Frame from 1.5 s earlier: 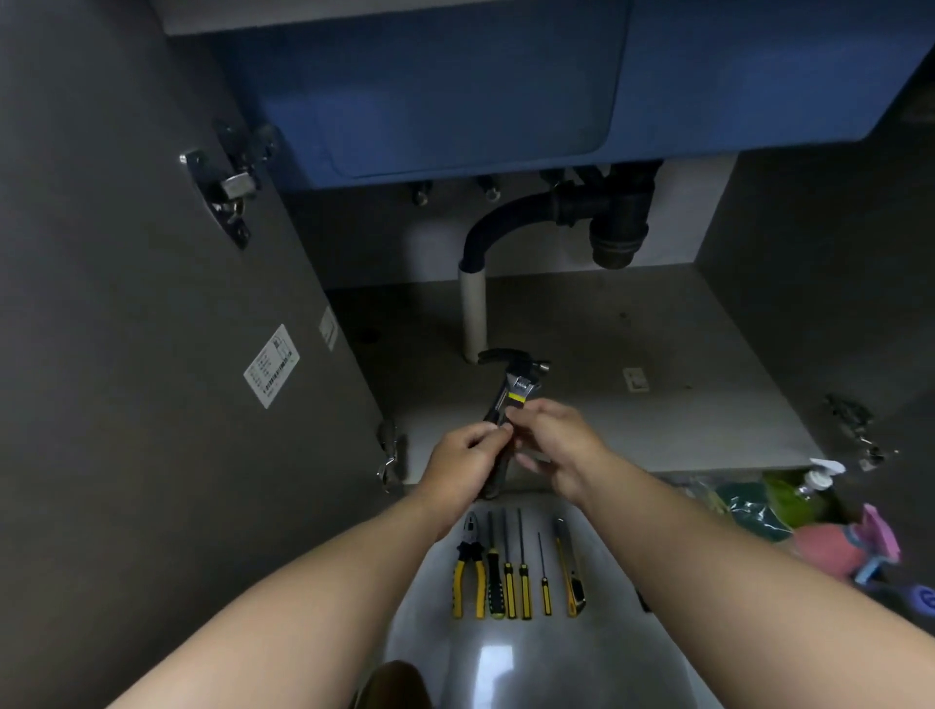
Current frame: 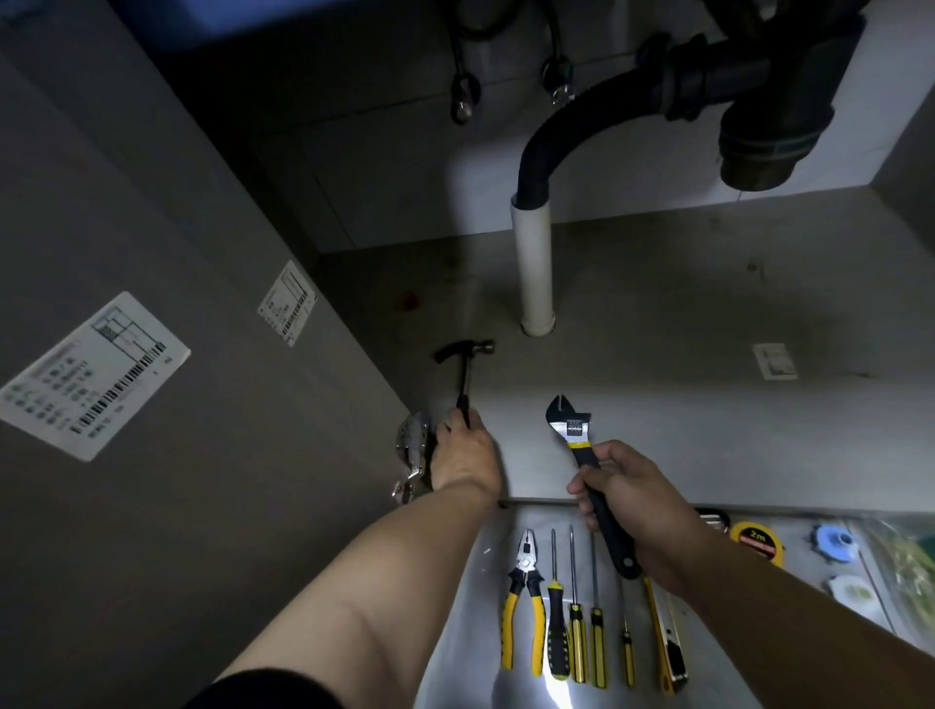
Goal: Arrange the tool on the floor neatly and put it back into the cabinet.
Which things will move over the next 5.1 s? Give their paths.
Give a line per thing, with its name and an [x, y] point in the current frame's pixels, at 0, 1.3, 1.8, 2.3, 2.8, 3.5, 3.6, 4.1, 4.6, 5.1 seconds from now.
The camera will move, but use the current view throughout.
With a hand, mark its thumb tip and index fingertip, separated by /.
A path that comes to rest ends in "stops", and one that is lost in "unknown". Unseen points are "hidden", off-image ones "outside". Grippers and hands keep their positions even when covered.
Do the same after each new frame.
adjustable wrench: [592, 479] [524, 423] [480, 406] [492, 406] stops
yellow-handled pliers: [524, 592] [524, 592] [524, 592] [524, 592] [524, 592] [524, 586] [523, 585] [512, 628] [561, 497] [531, 410]
thick black and yellow screwdriver: [557, 607] [557, 607] [557, 607] [557, 607] [557, 607] [557, 607] [553, 600] [566, 620] [640, 457] [614, 437]
left hand: [461, 449]/[466, 410] [531, 439]/[530, 443] [490, 453]/[470, 406] [494, 453]/[476, 409] [538, 535]/[546, 512] [522, 641]/[538, 586] [534, 645]/[541, 582] [534, 687]/[534, 641] [588, 515]/[581, 489] [548, 446]/[545, 412]
right hand: [583, 472]/[576, 466] [601, 478]/[583, 449] [589, 495]/[571, 476] [598, 500]/[576, 487] [602, 544]/[589, 542] [563, 637]/[567, 615] [559, 631]/[559, 611] [551, 641]/[579, 659] [633, 475]/[639, 492] [607, 451]/[620, 459]

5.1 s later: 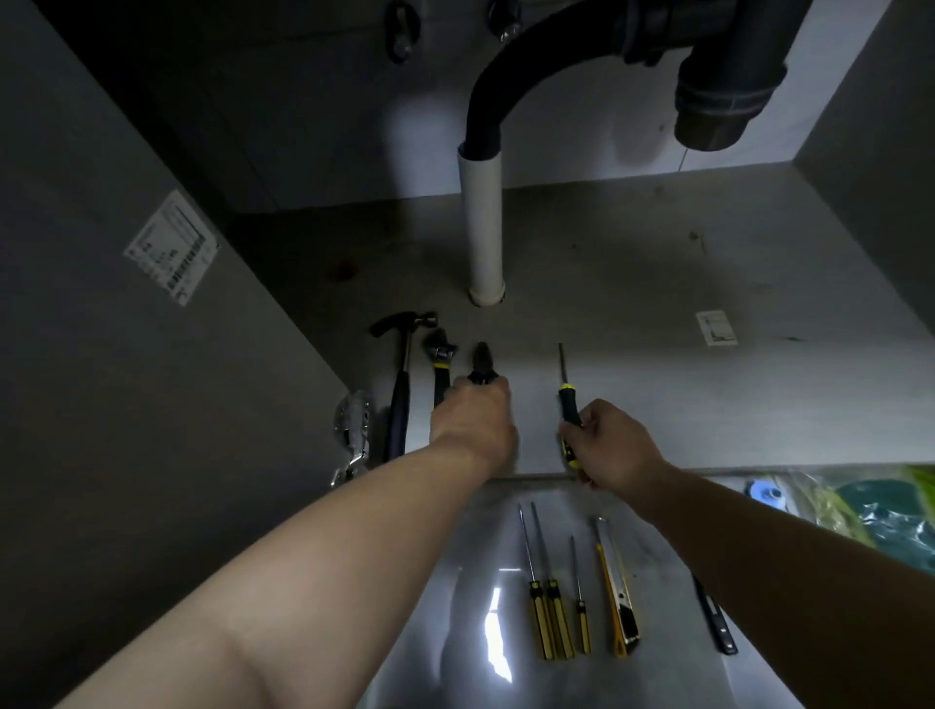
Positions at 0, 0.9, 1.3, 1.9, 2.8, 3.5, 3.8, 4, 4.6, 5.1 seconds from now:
thick black and yellow screwdriver: [568, 408] [540, 391] [538, 393] [539, 395] [512, 391] [509, 382] stops
long yellow-striped screwdriver: [535, 585] [535, 585] [535, 585] [535, 585] [535, 585] [532, 582] [525, 573] [525, 572] [584, 580] [560, 387]
long yellow-striped screwdriver: [551, 583] [551, 583] [551, 583] [551, 583] [551, 583] [545, 583] [548, 578] [563, 583] [641, 489] [632, 390]
left hand: [502, 421]/[497, 385] [426, 424]/[432, 400] [423, 424]/[424, 401] [516, 449]/[511, 402] [496, 448]/[483, 399] [553, 639]/[556, 597] [551, 633]/[552, 591] [542, 635]/[544, 607] [562, 631]/[582, 603] [575, 447]/[577, 405]
right hand: [563, 422]/[575, 431] [538, 415]/[556, 408] [536, 415]/[555, 407] [538, 428]/[560, 411] [517, 426]/[535, 422] [557, 613]/[559, 604] [561, 651]/[573, 624] [557, 598]/[584, 630] [649, 526]/[663, 530] [616, 416]/[628, 424]

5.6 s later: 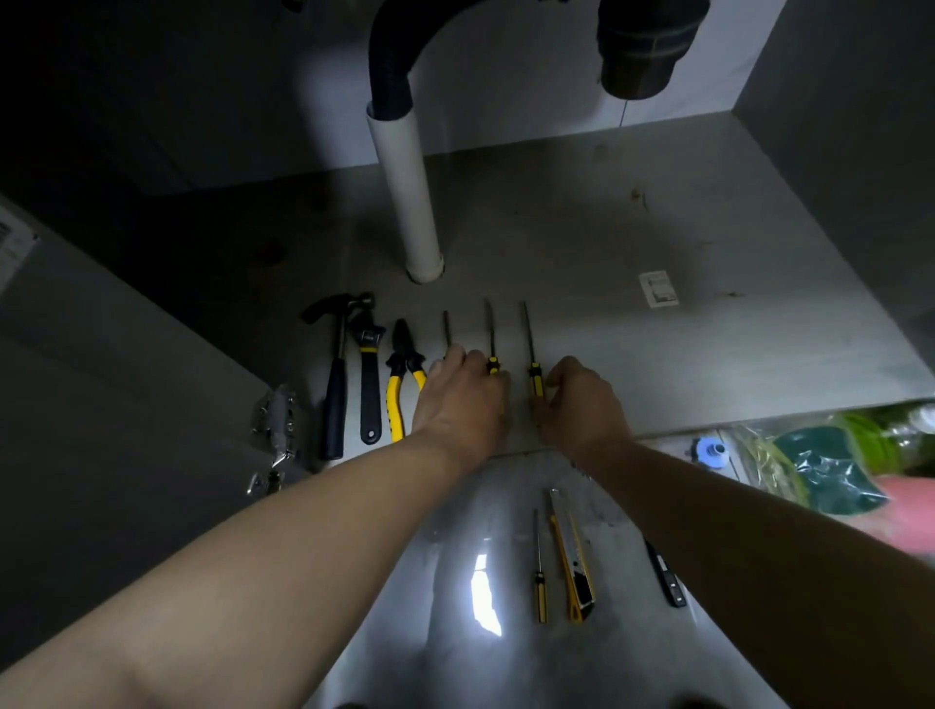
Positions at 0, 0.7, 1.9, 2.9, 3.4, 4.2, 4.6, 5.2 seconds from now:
thick black and yellow screwdriver: [449, 339] [449, 339] [435, 375] stops
long yellow-striped screwdriver: [492, 360] [477, 362] [477, 362] [459, 363] stops
long yellow-striped screwdriver: [533, 364] [509, 358] [501, 363] [482, 365] [481, 364] [494, 365] stops
small yellow screwdriver: [539, 570] [539, 570] [539, 570] [539, 570] [539, 570] [537, 560] [522, 600] [538, 365]
yellow utility knife: [571, 556] [571, 556] [571, 556] [571, 556] [571, 556] [563, 554] [547, 571] [591, 370]
left hand: [507, 403]/[506, 374] [492, 426]/[474, 350] [464, 427]/[450, 370] [479, 415]/[471, 363] [479, 418]/[472, 368] [532, 622]/[552, 582] [516, 635]/[551, 597] [548, 416]/[547, 387]
right hand: [536, 402]/[550, 387] [505, 401]/[518, 371] [466, 403]/[494, 393] [495, 404]/[506, 379] [492, 402]/[507, 378] [562, 589]/[581, 560] [544, 599]/[559, 599] [586, 382]/[609, 385]

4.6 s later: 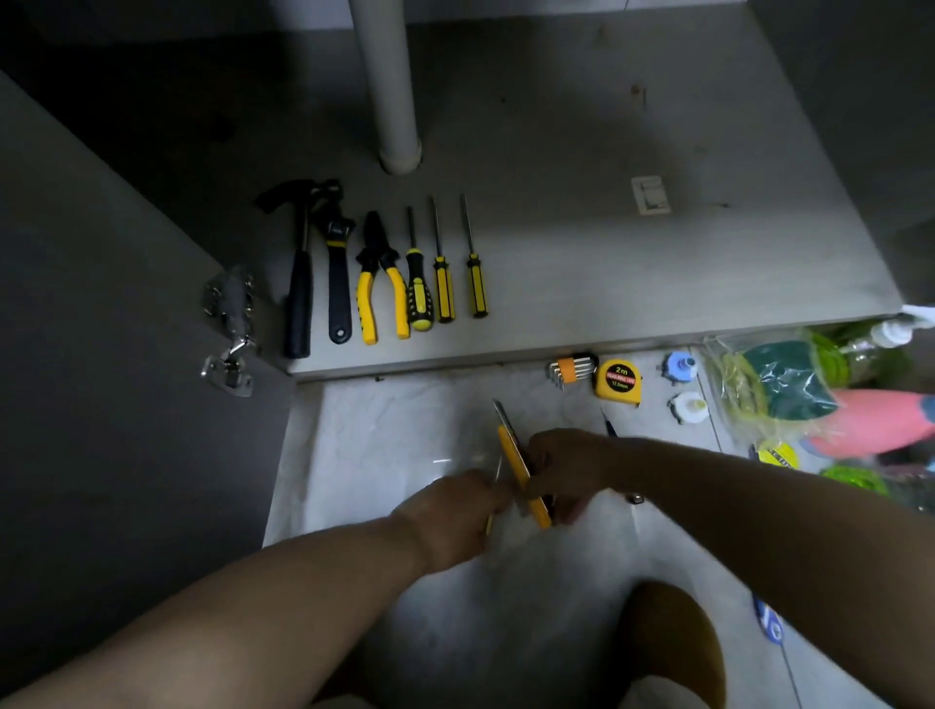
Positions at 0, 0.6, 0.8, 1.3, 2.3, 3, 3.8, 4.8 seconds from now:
small yellow screwdriver: [494, 494] [522, 255] [522, 252] [511, 269] [489, 268] stops
yellow utility knife: [522, 465] [575, 267] [569, 258] [563, 258] [550, 271] [540, 247] [516, 254] [516, 254]
black tester pen: [619, 456] [619, 456] [619, 456] [619, 456] [619, 456] [619, 456] [619, 456] [595, 306]
left hand: [486, 526]/[521, 493] [532, 313]/[533, 284] [529, 301]/[532, 277] [507, 297]/[500, 249] [477, 311]/[473, 257] [501, 296]/[502, 259] [505, 292]/[506, 258] [491, 491]/[519, 454]
right hand: [515, 494]/[528, 495] [572, 284]/[594, 289] [563, 286]/[593, 277] [525, 291]/[538, 291] [568, 283]/[573, 241] [528, 279]/[561, 267] [558, 253]/[581, 264] [597, 345]/[613, 343]

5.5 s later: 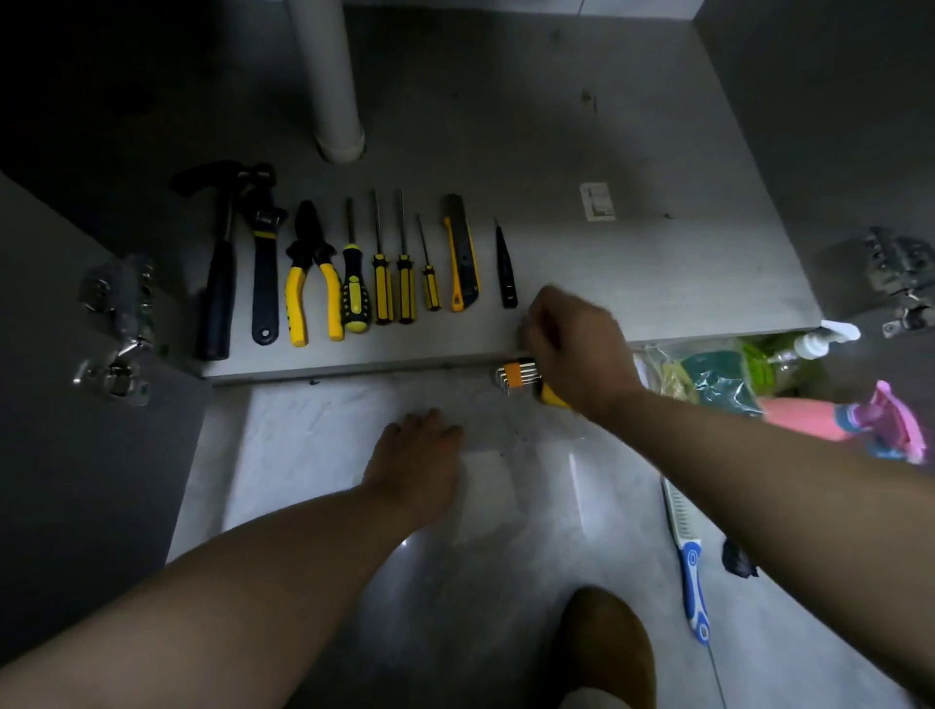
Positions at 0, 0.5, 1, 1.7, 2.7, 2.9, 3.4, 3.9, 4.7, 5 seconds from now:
hex key set in orange holder: [516, 376] [523, 375] [466, 455] [420, 229] [498, 174] [487, 170] [480, 185] stops
yellow tape measure: [552, 393] [555, 386] [546, 458] [551, 180] hidden hidden hidden [545, 200] stops
white plastic fitting: hidden [631, 413] [631, 413] [631, 413] [631, 413] [631, 413] [631, 413] [631, 413] [612, 439] [589, 433]
left hand: [446, 466]/[455, 440] [507, 431]/[516, 389] [462, 465]/[464, 445] [419, 246]/[423, 221] [408, 239]/[414, 218] [402, 231]/[412, 218] [411, 239]/[422, 227] [558, 372]/[578, 381] [567, 457]/[590, 456] [608, 472]/[625, 437]
right hand: [533, 318]/[541, 327] [559, 425]/[554, 364] [543, 470]/[538, 445] [542, 189]/[572, 170] [507, 168]/[510, 164] [486, 170]/[498, 160] [513, 183]/[516, 166] [688, 423]/[671, 416] [629, 442]/[623, 421] [599, 435]/[607, 431]

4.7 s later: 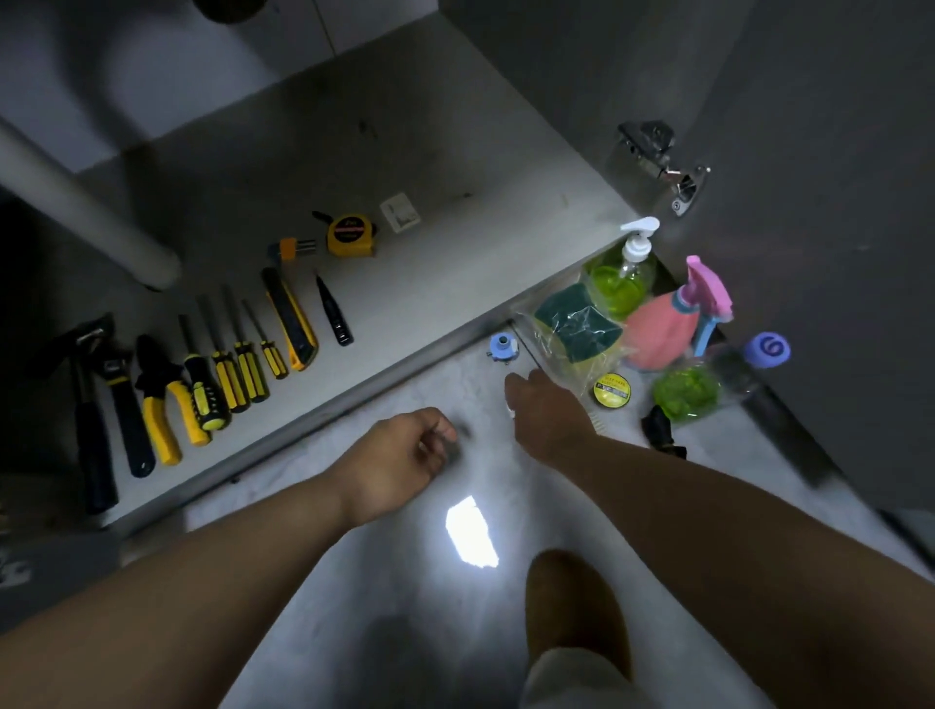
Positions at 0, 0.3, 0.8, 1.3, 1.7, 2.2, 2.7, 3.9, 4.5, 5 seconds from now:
white plastic fitting: [514, 411] [455, 424] [404, 412] [377, 404] [307, 367] [294, 358] [306, 347] hidden [385, 309] [385, 309]
blue plastic fitting: [503, 346] [503, 346] [498, 351] [474, 430] [377, 268] [359, 271] stops
left hand: [435, 456]/[456, 445] [474, 453]/[482, 413] [426, 429]/[419, 398] [394, 417]/[393, 382] [323, 378]/[324, 351] [303, 369]/[311, 348] [324, 364]/[317, 341] [470, 385]/[477, 372] [570, 387]/[583, 376] [499, 383]/[516, 385]
right hand: [524, 408]/[513, 391] [460, 422]/[466, 415] [506, 368]/[495, 344] [467, 431]/[473, 421] [379, 270]/[366, 267] [358, 262]/[347, 251] [328, 343]/[319, 338] [641, 384]/[618, 347] [682, 514]/[692, 510] [626, 522]/[641, 512]

